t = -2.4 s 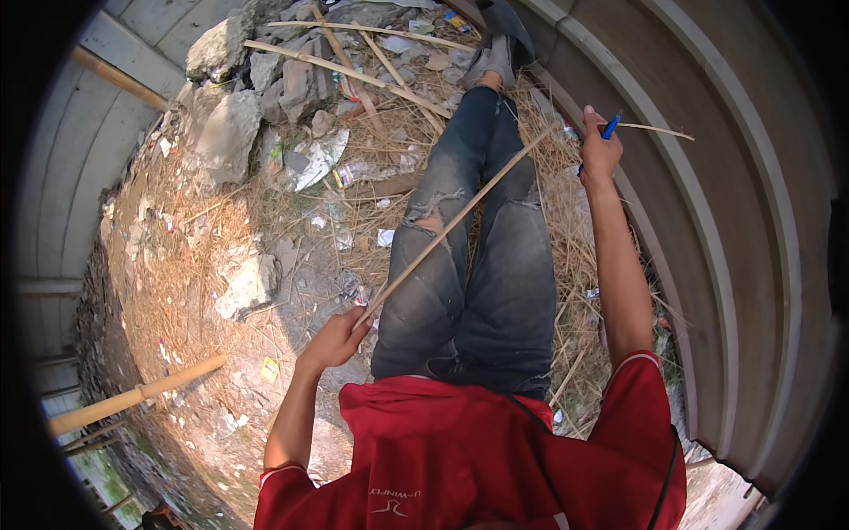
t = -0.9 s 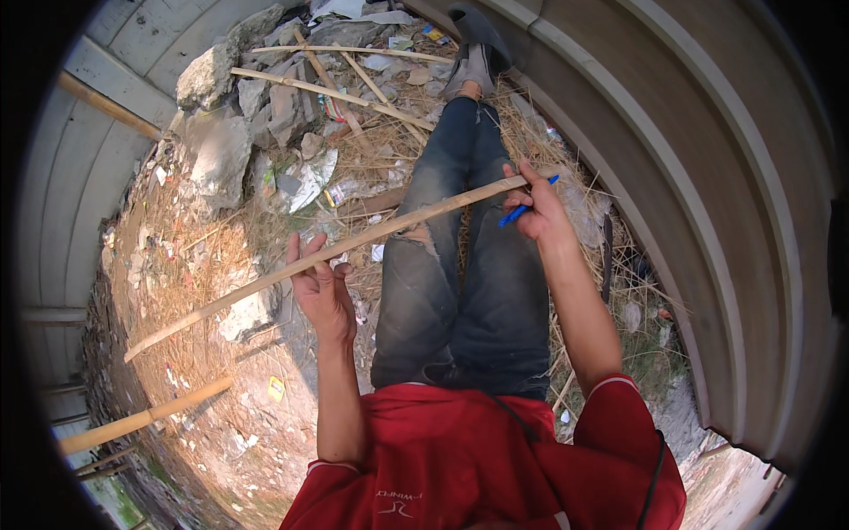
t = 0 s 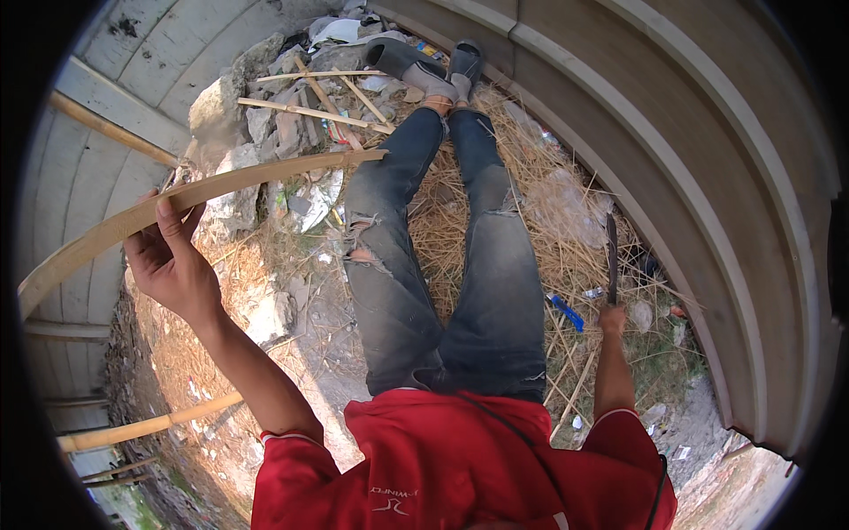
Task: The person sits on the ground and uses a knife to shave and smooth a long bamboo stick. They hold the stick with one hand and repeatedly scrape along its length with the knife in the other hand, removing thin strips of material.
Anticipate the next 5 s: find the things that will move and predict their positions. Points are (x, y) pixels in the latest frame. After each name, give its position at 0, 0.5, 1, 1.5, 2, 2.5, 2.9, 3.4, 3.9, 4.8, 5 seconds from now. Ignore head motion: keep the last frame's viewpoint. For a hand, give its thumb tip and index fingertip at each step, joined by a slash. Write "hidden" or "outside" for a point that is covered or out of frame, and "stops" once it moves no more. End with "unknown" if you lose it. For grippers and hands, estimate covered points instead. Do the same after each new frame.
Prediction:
long flat bamboo stick: (199, 189) (246, 126) (308, 104) (318, 106) (306, 109) (266, 151) (259, 172) (263, 159) (278, 124) (305, 108) (302, 108)
machete with a brown handle: (612, 268) (614, 273) (534, 103) (418, 160) (439, 146) (421, 147) (394, 163) (399, 213) (416, 234) (422, 197) (427, 235)
left hand: (160, 203)/(157, 189) (294, 143)/(290, 135) (349, 142)/(342, 134) (347, 135)/(338, 125) (339, 141)/(333, 136) (322, 167)/(316, 164) (312, 177)/(304, 174) (315, 170)/(308, 167) (332, 157)/(321, 153) (342, 145)/(333, 147) (343, 147)/(334, 148)
right hand: (603, 305)/(619, 303) (610, 287)/(609, 292) (523, 173)/(526, 160) (424, 219)/(431, 212) (431, 219)/(429, 220) (414, 223)/(416, 223) (403, 225)/(414, 219) (408, 259)/(421, 251) (424, 261)/(434, 265) (423, 254)/(432, 257) (432, 262)/(437, 265)

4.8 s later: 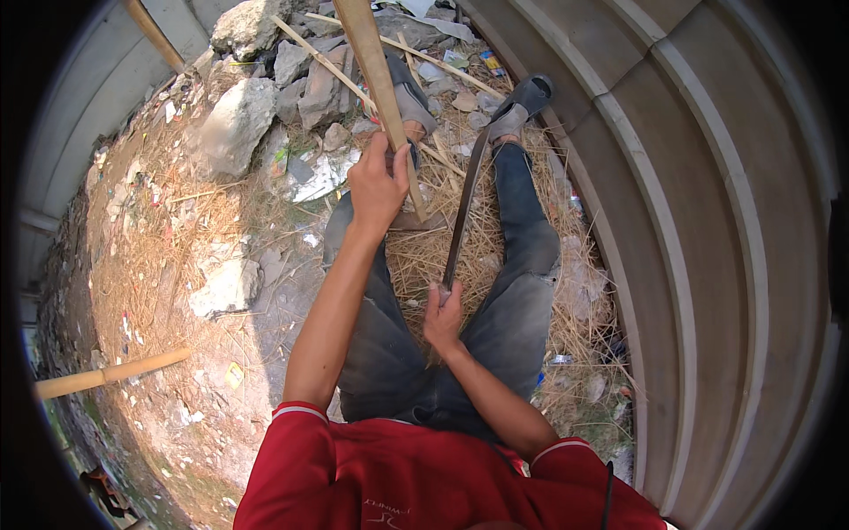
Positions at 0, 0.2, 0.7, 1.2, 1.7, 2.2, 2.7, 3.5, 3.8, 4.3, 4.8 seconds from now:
long flat bamboo stick: (379, 82) (375, 81) (362, 70) (340, 85) (294, 112) (313, 78) (370, 73) (381, 72) (403, 79) (392, 73) (368, 80)
machete with a brown handle: (459, 232) (443, 268) (437, 274) (460, 231) (457, 241) (454, 251) (451, 251) (438, 257) (469, 207) (459, 216) (463, 209)
left hand: (404, 147)/(392, 143) (404, 149)/(393, 145) (402, 150)/(394, 146) (382, 158)/(391, 149) (377, 156)/(365, 146) (313, 106)/(358, 110) (393, 95)/(394, 101) (400, 81)/(408, 111) (424, 81)/(420, 107) (412, 74)/(416, 102) (387, 89)/(398, 110)
right hand: (431, 285)/(437, 288) (431, 290)/(435, 294) (430, 296)/(436, 303) (446, 288)/(446, 286) (450, 276)/(452, 284) (446, 288)/(450, 292) (445, 290)/(452, 287) (435, 301)/(440, 291) (462, 258)/(458, 261) (456, 266)/(448, 271) (459, 265)/(458, 267)

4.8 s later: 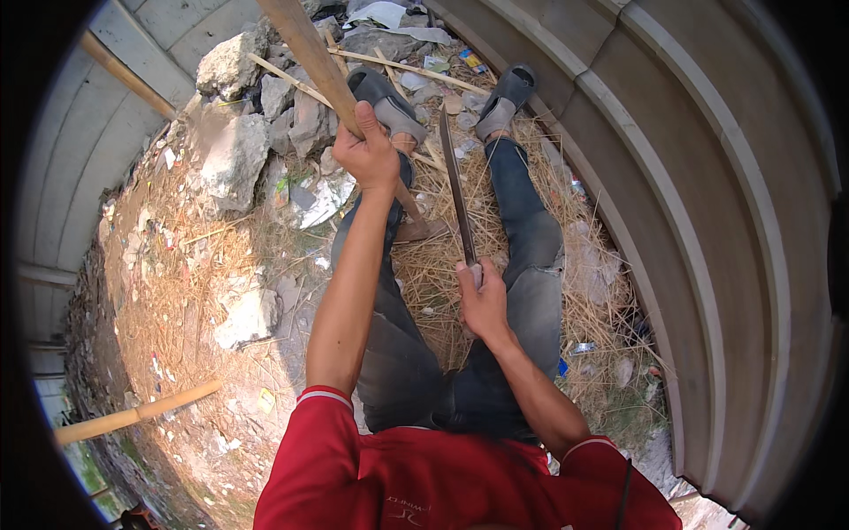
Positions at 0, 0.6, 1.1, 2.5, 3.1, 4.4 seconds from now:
long flat bamboo stick: (344, 103) (334, 104) (320, 108) (292, 81) (382, 72) (345, 88)
machete with a brown handle: (460, 212) (472, 185) (474, 208) (454, 267) (727, 173) (470, 213)
left hand: (362, 109)/(378, 127) (348, 107)/(365, 127) (336, 117)/(357, 136) unknown
right hand: (463, 268)/(464, 270) (465, 257)/(456, 257) (468, 264)/(463, 269) (451, 302)/(456, 301) (640, 243)/(605, 195) (489, 289)/(468, 293)

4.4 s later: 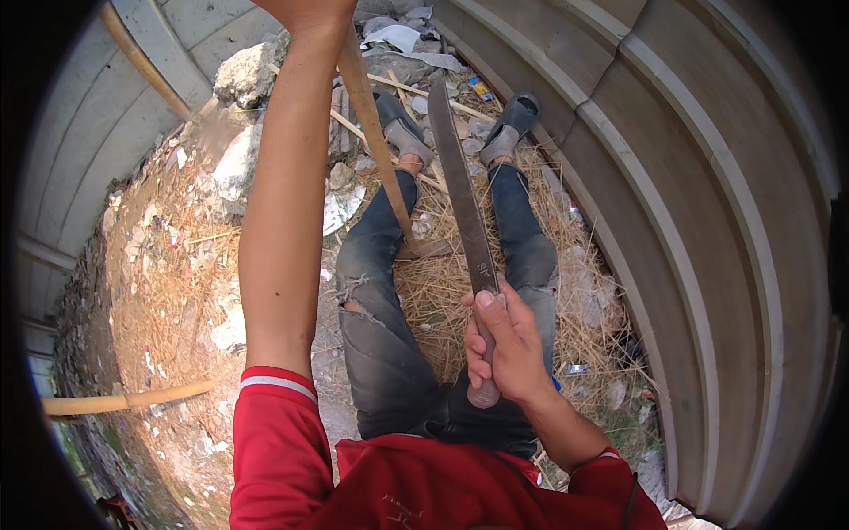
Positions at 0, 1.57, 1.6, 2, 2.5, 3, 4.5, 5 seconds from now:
long flat bamboo stick: (363, 106) (359, 113) (354, 113) (352, 118) (342, 106) (347, 98) (332, 85) (334, 86)
machete with a brown handle: (468, 225) (417, 276) (425, 297) (465, 245) (434, 287) (452, 257) (451, 193) (454, 180)
right hand: (484, 295)/(464, 299) (428, 329)/(432, 326) (425, 333)/(430, 335) (449, 306)/(451, 307) (430, 319)/(434, 326) (444, 296)/(448, 303) (490, 231)/(456, 251) (507, 230)/(459, 257)

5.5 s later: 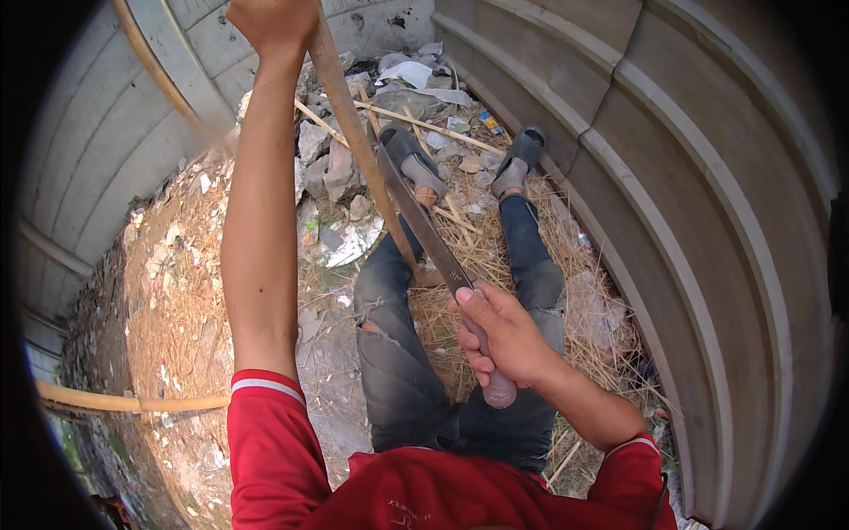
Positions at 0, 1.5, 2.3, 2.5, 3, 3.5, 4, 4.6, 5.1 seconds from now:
long flat bamboo stick: (348, 119) (330, 138) (329, 244) (390, 286) (416, 306) (472, 300) (481, 297) (492, 288) (491, 291)
blue utility knife: (565, 404) (565, 404) (583, 375) (626, 338) (494, 312) (509, 289) (519, 284) stops
machete with a brown handle: (438, 252) (610, 345) (599, 362) stops
left hand: outside (297, 24)/(270, 25) (186, 301)/(206, 303) (277, 345)/(290, 336) (327, 369)/(335, 367) (449, 400)/(453, 390) (459, 464)/(461, 451) (446, 390)/(436, 388) (448, 368)/(438, 351)
right hand: (464, 287)/(453, 303) (604, 389)/(615, 381) (579, 386)/(586, 386) (619, 343)/(626, 343) (467, 304)/(484, 321) (479, 279)/(497, 292) (489, 273)/(508, 285) (489, 273)/(504, 284) (493, 272)/(515, 286)

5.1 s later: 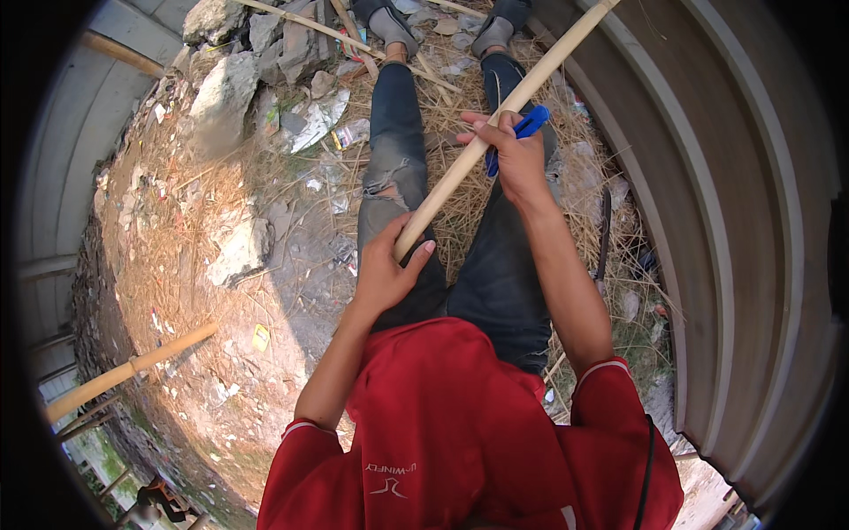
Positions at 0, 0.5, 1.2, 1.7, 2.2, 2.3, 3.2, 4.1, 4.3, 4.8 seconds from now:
long flat bamboo stick: (478, 146) (412, 115) (434, 110) (423, 112) (424, 113) (417, 112) (410, 113) (432, 157) (435, 157) (422, 151)
blue utility knife: (523, 129) (500, 151) (455, 145) (419, 200) (412, 219) (407, 215) (488, 122) (465, 130) (466, 136) (435, 177)
left hand: (431, 243)/(418, 223) (381, 219)/(376, 214) (394, 220)/(392, 215) (392, 213)/(390, 206) (392, 222)/(390, 205) (386, 220)/(384, 206) (381, 210)/(381, 197) (402, 233)/(412, 226) (400, 226)/(414, 227) (390, 219)/(406, 232)
right hand: (479, 122)/(508, 139) (480, 149)/(493, 144) (444, 161)/(453, 165) (416, 209)/(431, 212) (403, 229)/(424, 223) (399, 227)/(422, 215) (475, 127)/(494, 142) (456, 132)/(479, 145) (451, 145)/(474, 156) (425, 185)/(450, 192)

